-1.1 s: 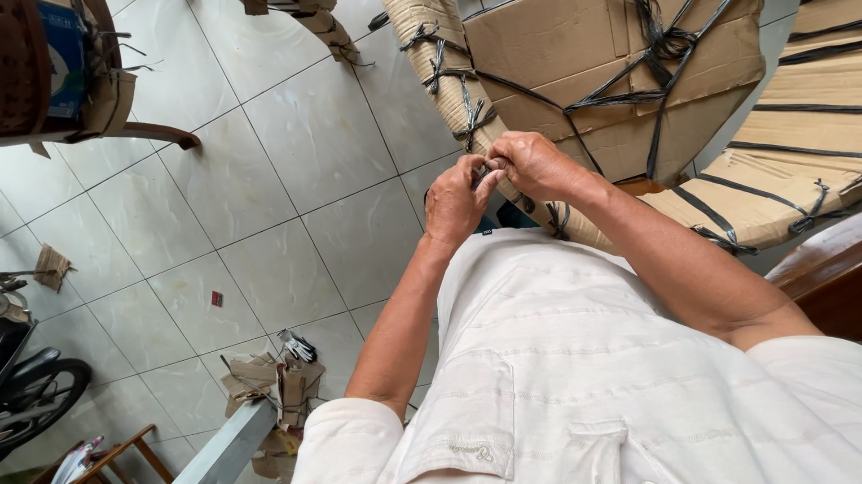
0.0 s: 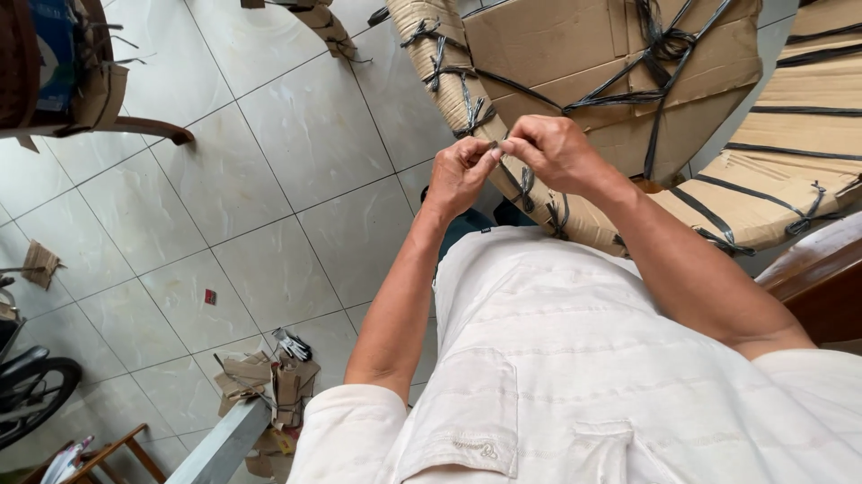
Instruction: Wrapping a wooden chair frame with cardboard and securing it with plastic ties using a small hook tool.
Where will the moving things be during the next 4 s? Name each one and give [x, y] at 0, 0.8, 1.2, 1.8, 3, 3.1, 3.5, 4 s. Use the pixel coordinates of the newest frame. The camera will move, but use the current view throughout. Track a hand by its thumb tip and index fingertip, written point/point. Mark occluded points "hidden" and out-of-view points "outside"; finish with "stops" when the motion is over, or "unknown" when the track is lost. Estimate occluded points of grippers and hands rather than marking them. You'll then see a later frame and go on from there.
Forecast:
black plastic tie: [494, 148] [492, 153] [486, 149] [475, 147] [489, 151] [493, 143] stops
left hand: [496, 149]/[498, 151] [487, 141]/[488, 146] [479, 136]/[481, 133] [482, 165]/[472, 128] [471, 166]/[471, 166] [468, 166]/[460, 157] [491, 259]/[490, 257] [395, 231]/[390, 248]
right hand: [504, 141]/[513, 150] [499, 146]/[497, 150] [491, 149]/[494, 150] [489, 152]/[483, 149] [502, 135]/[509, 139] [512, 117]/[515, 116] [619, 118]/[614, 117] [531, 62]/[525, 52]

